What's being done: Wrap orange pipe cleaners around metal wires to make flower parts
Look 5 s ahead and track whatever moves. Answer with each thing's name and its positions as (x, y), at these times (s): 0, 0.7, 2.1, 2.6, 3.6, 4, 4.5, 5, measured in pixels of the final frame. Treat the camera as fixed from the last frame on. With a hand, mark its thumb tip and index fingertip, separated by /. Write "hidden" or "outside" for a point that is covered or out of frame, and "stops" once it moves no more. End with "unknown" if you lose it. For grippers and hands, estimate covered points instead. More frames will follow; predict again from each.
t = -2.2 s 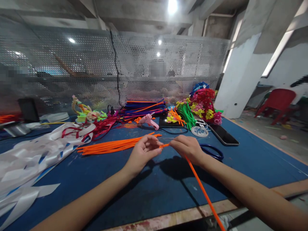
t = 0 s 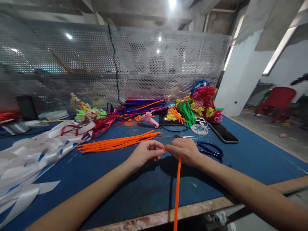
orange pipe cleaner: (178, 183) (177, 183) (177, 183) (178, 182) (171, 171) (167, 180) (168, 183) (174, 182)
thin metal wire: hidden (202, 137) (202, 137) (201, 137) (159, 143) (144, 146) (143, 147) (142, 149)
left hand: (165, 152)/(164, 150) (165, 153)/(162, 160) (164, 154)/(159, 162) (164, 152)/(160, 156) (152, 137)/(150, 140) (167, 152)/(165, 152) stops
right hand: (169, 149)/(167, 150) (168, 154)/(167, 153) (169, 154)/(167, 152) (169, 154)/(166, 154) (171, 143)/(168, 143) (168, 149)/(167, 151) (168, 152)/(168, 157) (170, 151)/(168, 158)

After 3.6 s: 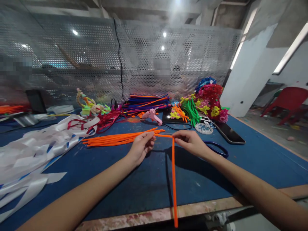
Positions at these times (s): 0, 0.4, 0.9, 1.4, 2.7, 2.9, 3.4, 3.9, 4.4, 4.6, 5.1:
orange pipe cleaner: (174, 168) (170, 177) (171, 179) (177, 179) (176, 177) (176, 177) (176, 177) (175, 177) (175, 179) (174, 135) (166, 123)
thin metal wire: (162, 140) (147, 142) (146, 143) (145, 145) hidden hidden hidden hidden (204, 137) hidden hidden
left hand: (155, 133)/(153, 137) (171, 149)/(168, 149) (170, 148)/(169, 147) (171, 149)/(170, 149) (170, 149)/(168, 149) (169, 149)/(168, 149) (169, 148)/(168, 150) (169, 148)/(168, 149) (166, 144)/(166, 151) (168, 150)/(168, 155) (167, 146)/(170, 151)
right hand: (174, 140)/(171, 140) (172, 146)/(171, 148) (172, 149)/(171, 154) (173, 148)/(171, 155) (174, 146)/(183, 153) (175, 147)/(183, 154) (173, 147)/(188, 155) (173, 146)/(189, 153) (174, 147)/(172, 147) (173, 150)/(172, 151) (172, 144)/(169, 141)

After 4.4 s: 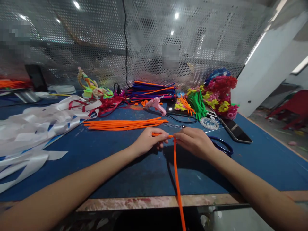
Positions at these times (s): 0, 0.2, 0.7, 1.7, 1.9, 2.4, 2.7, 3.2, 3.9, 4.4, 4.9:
orange pipe cleaner: (176, 170) (178, 126) (171, 113) (207, 160) (181, 123) (150, 108) (163, 127) (180, 110) (163, 125) (167, 105) (166, 171)
thin metal wire: (212, 131) hidden hidden hidden hidden (170, 101) (168, 106) (154, 117) (133, 135) (135, 135) (136, 139)
left hand: (170, 135)/(168, 142) (171, 141)/(170, 146) (170, 137)/(173, 142) (169, 135)/(171, 140) (171, 139)/(173, 144) (167, 130)/(168, 132) (174, 140)/(171, 144) (175, 144)/(174, 143) (171, 133)/(171, 131) (168, 132)/(168, 126) (172, 137)/(170, 130)
right hand: (177, 139)/(174, 138) (176, 141)/(174, 142) (175, 135)/(173, 132) (175, 137)/(174, 137) (174, 138)/(181, 143) (177, 139)/(172, 136) (169, 140)/(165, 137) (182, 126)/(183, 128) (176, 136)/(170, 134) (175, 134)/(171, 135) (172, 137)/(170, 139)

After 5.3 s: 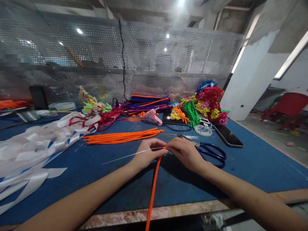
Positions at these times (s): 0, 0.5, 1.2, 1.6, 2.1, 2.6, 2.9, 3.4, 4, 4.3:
orange pipe cleaner: (155, 182) (161, 144) (156, 121) (164, 182) (163, 184) (163, 147) (165, 145) (173, 167) (155, 179) (155, 177)
thin metal wire: (133, 155) (145, 154) (135, 154) (132, 163) (139, 161) (135, 156) (135, 152) (132, 153) (134, 150) (133, 149)
left hand: (168, 151)/(167, 148) (163, 148)/(163, 146) (166, 147)/(167, 145) (164, 153)/(168, 154) (168, 152)/(169, 149) (167, 150)/(167, 149) (167, 148)/(166, 143) (165, 149)/(162, 146) (168, 154)/(163, 150) (168, 152)/(163, 151)

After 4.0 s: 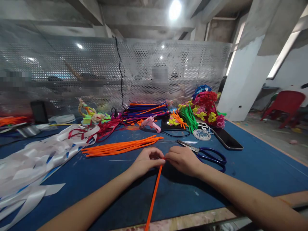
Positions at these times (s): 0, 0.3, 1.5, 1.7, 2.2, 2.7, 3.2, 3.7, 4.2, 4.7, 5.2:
orange pipe cleaner: (156, 189) (155, 187) (147, 180) (140, 183) (136, 183) (128, 194) (133, 180) (125, 170) (132, 171) (167, 162) (162, 155)
thin metal wire: (133, 160) (133, 159) (137, 152) (132, 156) (135, 153) (131, 159) (143, 171) (139, 154) (135, 139) (140, 175) (144, 163)
left hand: (167, 163)/(163, 159) (167, 160)/(163, 160) (165, 156)/(162, 157) (167, 159)/(164, 162) (166, 157)/(162, 160) (166, 157)/(164, 160) (164, 161)/(162, 165) (159, 163)/(159, 167) (164, 152)/(163, 157) (163, 164)/(166, 165) (164, 156)/(164, 156)
right hand: (168, 158)/(167, 160) (167, 158)/(166, 159) (166, 156)/(171, 160) (166, 160)/(170, 162) (166, 160)/(171, 160) (167, 158)/(162, 160) (166, 159)/(164, 162) (167, 162)/(166, 166) (167, 150)/(167, 154) (166, 163)/(168, 166) (168, 154)/(165, 157)

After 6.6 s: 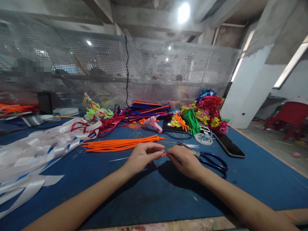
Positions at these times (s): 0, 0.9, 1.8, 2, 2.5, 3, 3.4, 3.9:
orange pipe cleaner: (165, 155) (157, 133) (151, 179) (154, 174) (146, 153) (150, 175) (164, 154) (159, 142)
thin metal wire: (134, 157) (134, 163) (142, 161) (139, 154) (135, 151) (134, 168) (137, 171) (137, 160)
left hand: (164, 154)/(165, 151) (163, 154)/(165, 152) (164, 157)/(164, 161) (165, 152)/(166, 154) (163, 149)/(160, 146) (164, 156)/(165, 156) (164, 156)/(166, 158) (165, 156)/(166, 153)

